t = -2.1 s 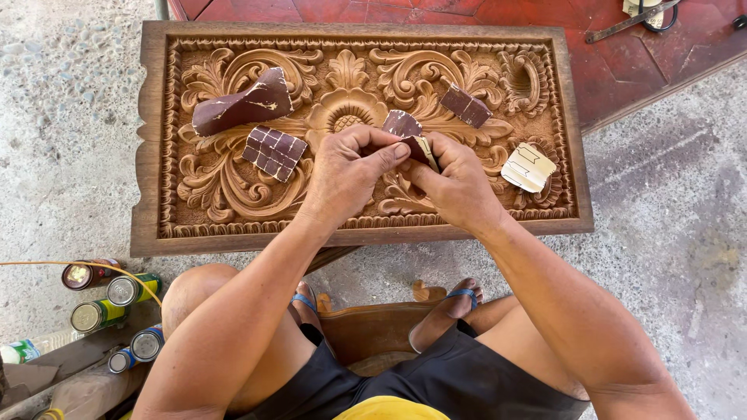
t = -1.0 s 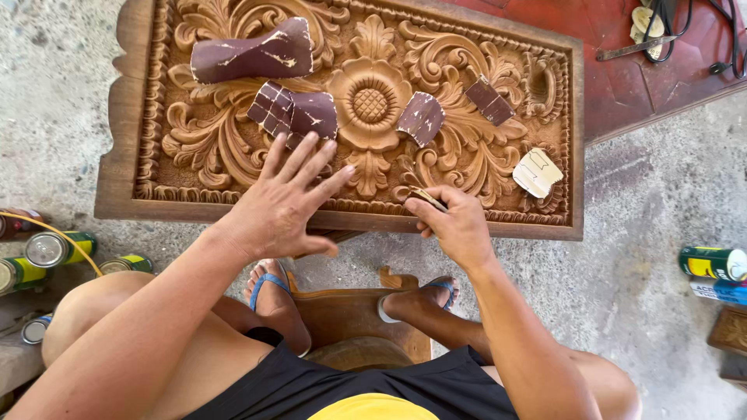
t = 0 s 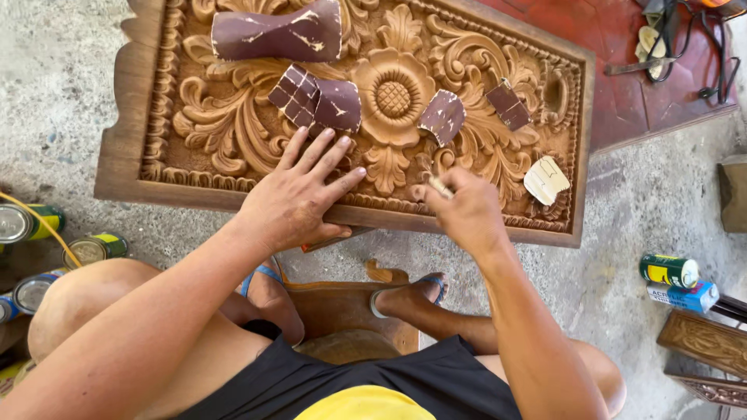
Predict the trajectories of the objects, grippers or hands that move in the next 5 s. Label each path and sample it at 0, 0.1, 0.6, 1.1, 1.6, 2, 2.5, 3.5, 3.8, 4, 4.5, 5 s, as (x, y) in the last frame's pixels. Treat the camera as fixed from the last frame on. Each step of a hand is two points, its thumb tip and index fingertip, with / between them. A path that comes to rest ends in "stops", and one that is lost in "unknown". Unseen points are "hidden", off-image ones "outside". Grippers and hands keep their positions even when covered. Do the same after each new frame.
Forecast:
small folded maroon sandpaper: (439, 187) (424, 191) (441, 181) (430, 191) (426, 183) (433, 189) (423, 189) (411, 193) (420, 191) (412, 239) (381, 192) (386, 209)
left hand: (343, 236)/(363, 168) (344, 236)/(361, 167) (344, 233)/(361, 169) (343, 235)/(359, 168) (341, 236)/(359, 167) (343, 237)/(357, 170) (340, 235)/(353, 170) (341, 233)/(350, 169) (346, 232)/(351, 173) (397, 254)/(388, 230) (382, 197)/(383, 187) (377, 215)/(388, 198)
right hand: (414, 193)/(427, 196) (412, 191)/(425, 195) (418, 188)/(425, 196) (417, 185)/(427, 195) (413, 185)/(426, 193) (411, 191)/(425, 195) (407, 194)/(418, 190) (408, 190)/(417, 188) (414, 191)/(427, 193) (412, 238)/(425, 211) (433, 125)/(471, 91) (419, 133)/(459, 100)

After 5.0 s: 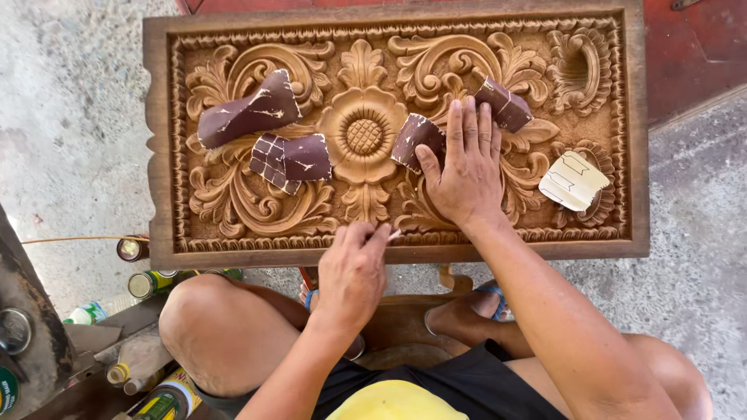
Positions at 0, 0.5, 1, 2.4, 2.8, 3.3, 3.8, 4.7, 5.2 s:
small folded maroon sandpaper: (392, 236) (413, 226) (407, 223) (409, 200) (412, 205) (415, 211) (419, 218) (420, 212) (515, 245)
left hand: (384, 243)/(393, 224) (399, 238)/(406, 216) (391, 236)/(403, 216) (394, 225)/(406, 214) (393, 232)/(394, 229) (400, 227)/(402, 224) (404, 229)/(409, 215) (404, 223)/(406, 219) (390, 295)/(364, 230)
right hand: (421, 149)/(461, 102) (424, 147)/(464, 100) (427, 148)/(464, 103) (428, 144)/(463, 101) (431, 143)/(465, 103) (430, 141)/(463, 101) (428, 139)/(460, 99) (430, 129)/(459, 87) (508, 256)/(493, 248)

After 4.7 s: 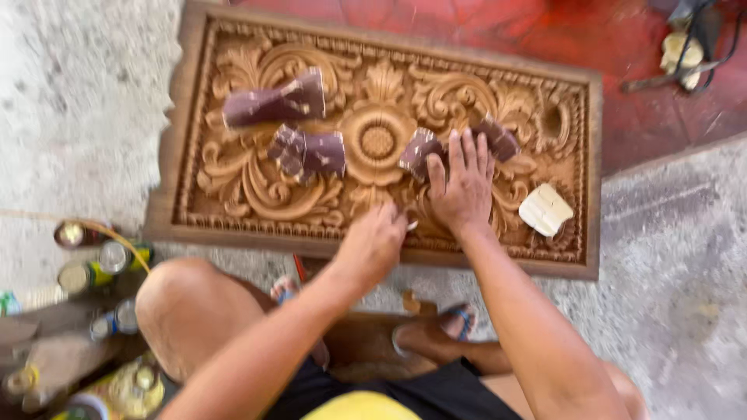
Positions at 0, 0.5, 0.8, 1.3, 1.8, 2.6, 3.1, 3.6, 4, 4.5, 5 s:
carved wooden panel: (379, 145) (379, 145) (380, 141) (415, 168) (418, 175) (417, 175) (419, 178) (419, 174) stops
small folded maroon sandpaper: (411, 225) (490, 265) (506, 231) (554, 204) (509, 215) (514, 209) (513, 216) (528, 213) (521, 217) (503, 209) (507, 216)
left hand: (395, 233)/(397, 229) (382, 294)/(365, 231) (174, 174)/(152, 182) (297, 317)/(301, 304) (309, 321)/(306, 304) (309, 323)/(309, 309) (312, 323)/(311, 309) (313, 321)/(313, 308) (309, 321)/(306, 305) (305, 319)/(304, 304) (303, 316)/(300, 299)
right hand: (431, 152)/(458, 122) (483, 274)/(470, 266) (508, 229)/(510, 218) (540, 194)/(537, 193) (498, 215)/(508, 226) (499, 210)/(511, 220) (507, 213)/(515, 225) (508, 213)/(522, 219) (501, 221)/(514, 224) (498, 214)/(510, 218) (494, 213)/(512, 215)

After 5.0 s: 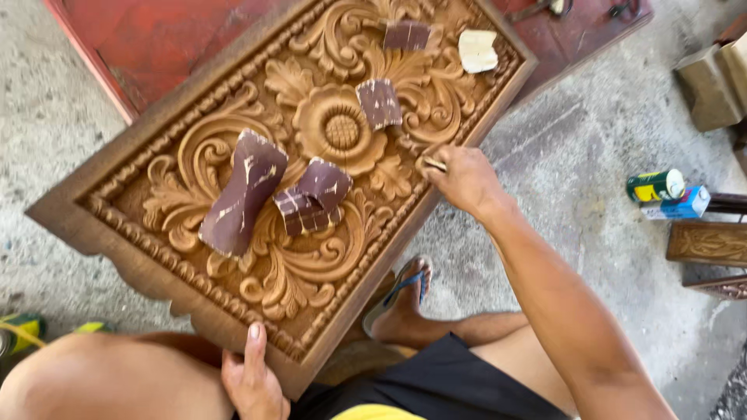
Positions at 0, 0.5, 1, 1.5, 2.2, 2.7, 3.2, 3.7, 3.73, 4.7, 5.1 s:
carved wooden panel: (333, 140) (334, 140) (338, 140) (338, 140) (327, 138) (318, 139) (316, 139) (313, 133) (308, 132) (278, 109) (278, 109)
small folded maroon sandpaper: (433, 165) (431, 154) (437, 154) (441, 162) (440, 150) (403, 164) (418, 164) (433, 164) (425, 167) (392, 151) (383, 229)
left hand: (255, 326)/(247, 310) (260, 325)/(252, 311) (266, 325)/(258, 308) (263, 325)/(256, 310) (245, 326)/(241, 312) (229, 331)/(228, 317) (225, 331)/(222, 319) (175, 301)/(113, 292) (159, 296)/(97, 285) (246, 253)/(234, 232) (282, 235)/(274, 224)
right hand: (420, 164)/(437, 162) (419, 161)/(427, 170) (427, 160)/(431, 165) (429, 163)/(442, 164) (416, 164)/(427, 163) (404, 166)/(415, 161) (409, 169)/(419, 171) (420, 168)/(418, 158) (417, 171)/(414, 162) (378, 163)/(381, 155) (376, 233)/(374, 221)

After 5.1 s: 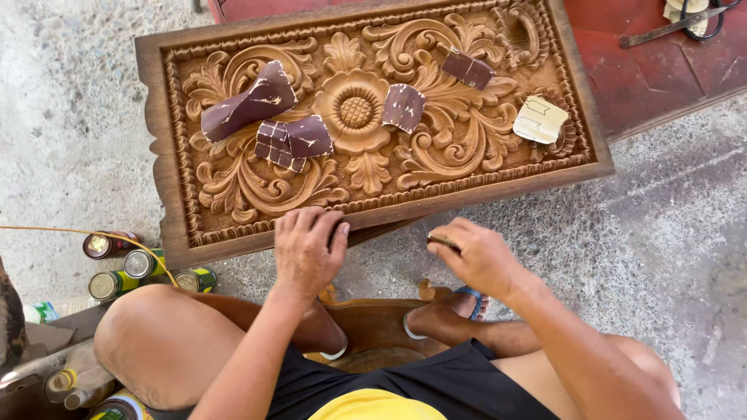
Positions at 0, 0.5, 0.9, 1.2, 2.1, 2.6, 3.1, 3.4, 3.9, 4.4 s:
carved wooden panel: (368, 119) (368, 119) (371, 116) (349, 121) (361, 124) (363, 122) (366, 123) (368, 124) (356, 117) (359, 125)
small folded maroon sandpaper: (442, 243) (359, 237) (254, 212) (180, 166) (390, 173) (454, 207) (480, 203) (494, 199) (410, 170) (308, 124)
cream-backed sandpaper piece: (539, 120) (539, 120) (539, 120) (539, 120) (530, 124) (497, 127) stops
left hand: (348, 228)/(342, 218) (334, 248)/(339, 239) (243, 205)/(238, 205) (180, 159)/(177, 164) (355, 175)/(349, 165) (417, 208)/(408, 203) (428, 203)/(416, 198) (441, 200)/(427, 196) (382, 171)/(356, 136) (209, 198)/(183, 187)
right hand: (434, 245)/(435, 234) (441, 269)/(440, 228) (587, 162)/(591, 155) (553, 225)/(571, 228) (530, 141)/(530, 138) (545, 175)/(555, 168) (535, 181)/(544, 177) (534, 179)/(543, 177) (543, 179)/(536, 179) (556, 196)/(555, 201)

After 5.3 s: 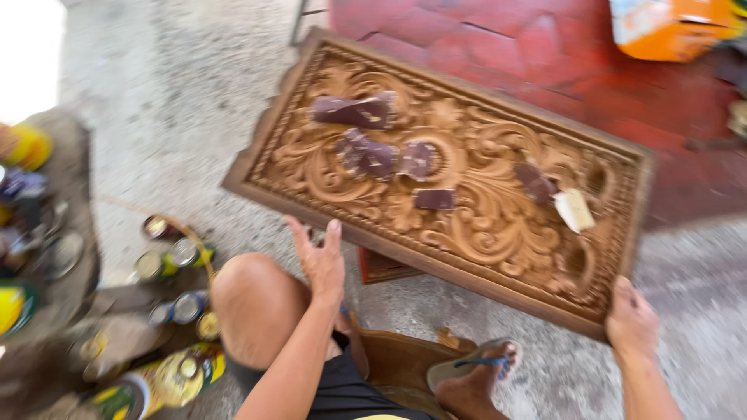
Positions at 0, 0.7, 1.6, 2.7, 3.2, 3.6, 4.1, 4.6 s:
carved wooden panel: (438, 175) (440, 168) (446, 164) (446, 164) (446, 164) (446, 164) (448, 162) (451, 149)
cream-backed sandpaper piece: (573, 210) (573, 210) (506, 287) hidden (561, 296) (507, 293) (443, 256) (482, 300)
rectangular creased maroon sandpaper: (535, 182) (535, 182) (428, 188) (392, 168) stops
left hand: (333, 222)/(286, 214) (366, 113)/(324, 82) (416, 195)/(435, 186) (585, 249)/(592, 235) (390, 210)/(389, 202) (511, 287)/(509, 273) (442, 275)/(452, 260) (466, 307)/(473, 287)
right hand: (618, 274)/(615, 282) (506, 348)/(513, 343) (507, 312)/(513, 302) (534, 326)/(536, 319) (569, 317)/(559, 309) (534, 317)/(526, 306) (542, 311)/(539, 299) (607, 256)/(627, 251)

